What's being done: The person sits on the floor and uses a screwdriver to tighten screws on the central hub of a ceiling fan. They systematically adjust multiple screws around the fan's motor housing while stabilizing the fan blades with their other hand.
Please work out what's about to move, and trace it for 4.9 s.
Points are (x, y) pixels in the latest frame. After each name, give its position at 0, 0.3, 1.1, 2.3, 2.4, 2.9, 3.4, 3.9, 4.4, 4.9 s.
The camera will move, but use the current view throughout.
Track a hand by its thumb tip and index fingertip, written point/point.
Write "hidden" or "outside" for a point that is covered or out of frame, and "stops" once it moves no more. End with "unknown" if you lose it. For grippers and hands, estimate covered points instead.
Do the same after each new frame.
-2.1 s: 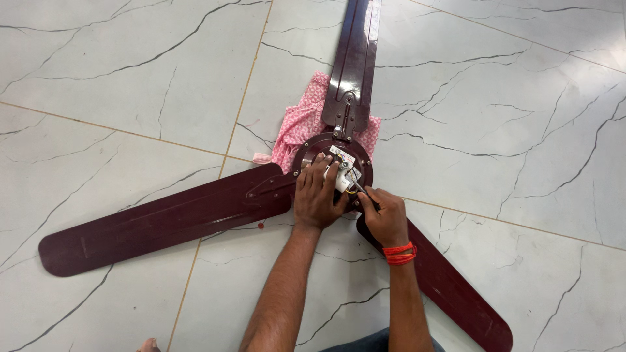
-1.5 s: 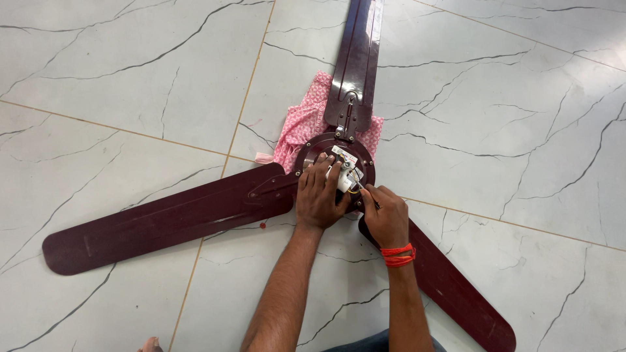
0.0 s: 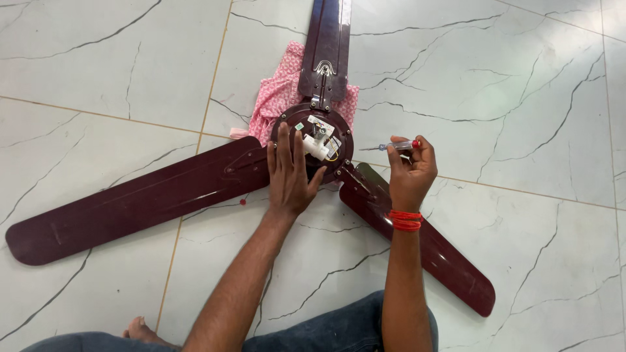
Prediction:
clear screwdriver with red cap: (396, 146) (378, 162) (368, 171) (361, 166) (361, 166) (360, 168) hidden hidden hidden hidden
left hand: (323, 169)/(295, 134) (329, 216)/(331, 184) (324, 211)/(321, 180) (326, 211)/(323, 180) (325, 211)/(323, 181) (327, 212)/(323, 180) (324, 213)/(322, 181) (326, 214)/(332, 195) stops
right hand: (391, 146)/(410, 134) (374, 163)/(388, 147) (363, 175)/(379, 157) (352, 168)/(368, 151) (352, 169)/(367, 153) (348, 167)/(367, 153) (363, 175)/(373, 167) (364, 170)/(374, 171) (352, 180)/(364, 179) (361, 178)/(367, 177)

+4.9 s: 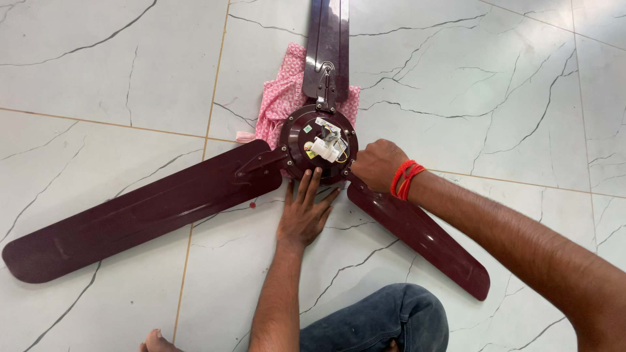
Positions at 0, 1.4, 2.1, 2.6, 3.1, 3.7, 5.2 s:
clear screwdriver with red cap: hidden hidden hidden (388, 160) (387, 151) (375, 149) (295, 148)
right hand: (367, 173)/(374, 172) (361, 178)/(369, 179) (354, 176)/(368, 172) (383, 158)/(383, 155) (384, 153)/(389, 140) (372, 149)/(390, 132) (298, 151)/(295, 128)

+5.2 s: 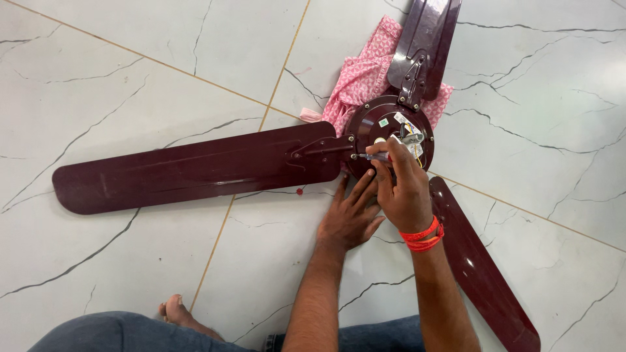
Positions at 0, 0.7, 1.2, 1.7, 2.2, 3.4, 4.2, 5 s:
clear screwdriver with red cap: (376, 156) (379, 163) (396, 167) (382, 169) (385, 159) (378, 155) (376, 161) (382, 159)
left hand: (382, 222)/(386, 193) (384, 222)/(390, 191) (375, 239)/(384, 219) (314, 201)/(317, 132) (288, 195)/(317, 141) (286, 194)/(322, 145) (285, 190)/(321, 144) (286, 195)/(321, 146)
right hand: (376, 159)/(384, 135) (379, 166)/(384, 149) (397, 169)/(426, 148) (381, 172)/(404, 150) (380, 163)/(410, 136) (375, 162)/(393, 141) (375, 165)/(391, 153) (378, 157)/(389, 152)

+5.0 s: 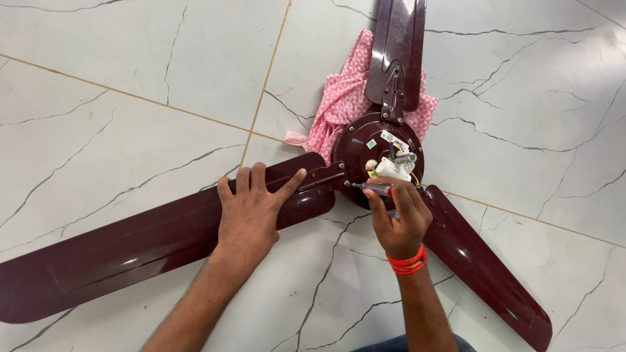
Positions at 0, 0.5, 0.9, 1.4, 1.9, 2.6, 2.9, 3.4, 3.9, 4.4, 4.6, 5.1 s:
clear screwdriver with red cap: (372, 188) (369, 190) (366, 191) (366, 189) (374, 189) (370, 186) (368, 190) (370, 186) (362, 196) (372, 195) (373, 195) (371, 190)
right hand: (366, 185)/(379, 181) (358, 186)/(383, 180) (361, 191)/(378, 184) (365, 195)/(386, 183) (365, 187)/(395, 187) (365, 187)/(386, 173) (357, 187)/(378, 183) (365, 188)/(390, 172) (354, 191)/(390, 199) (356, 187)/(386, 191) (357, 188)/(386, 190) (364, 191)/(391, 181)

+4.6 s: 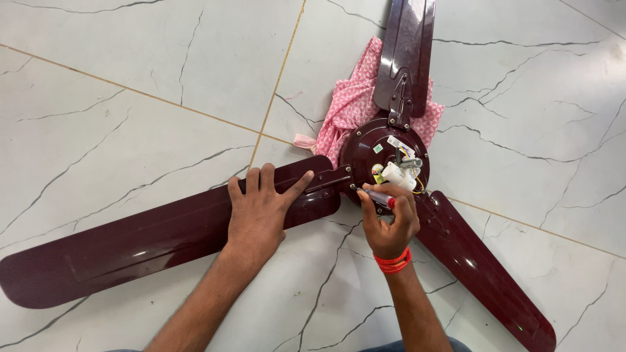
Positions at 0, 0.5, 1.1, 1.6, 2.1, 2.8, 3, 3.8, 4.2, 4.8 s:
clear screwdriver with red cap: (377, 197) (376, 192) (381, 184) (374, 182) (366, 164) hidden hidden hidden hidden hidden
right hand: (361, 190)/(390, 192) (368, 193)/(396, 183) (377, 189)/(410, 179) (371, 185)/(388, 173) (364, 169)/(364, 144) (354, 175)/(361, 166) (364, 176)/(364, 173) (363, 174)/(373, 172) (351, 171)/(357, 166) (358, 178)/(360, 172)

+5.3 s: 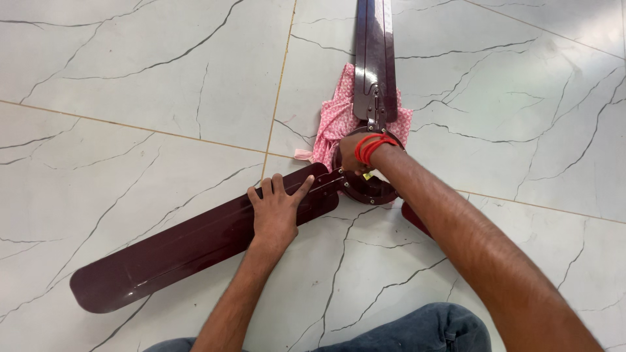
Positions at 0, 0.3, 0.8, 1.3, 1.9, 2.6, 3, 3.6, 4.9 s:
clear screwdriver with red cap: hidden hidden (373, 214) (353, 224) (315, 187) (303, 186) (305, 188) (331, 167) (342, 159)
left hand: (282, 221)/(310, 178) (284, 220)/(310, 175) (288, 216)/(312, 173) (335, 216)/(343, 202) (328, 200)/(320, 186) (316, 193)/(303, 169) (317, 192)/(305, 172) (337, 168)/(335, 158) (345, 168)/(343, 151)
right hand: (354, 167)/(363, 172) (346, 167)/(349, 162) (371, 218)/(371, 207) (342, 227)/(354, 215) (337, 199)/(328, 210) (329, 212)/(336, 211) (321, 208)/(335, 214) (323, 206)/(333, 203) (324, 203)/(333, 206)

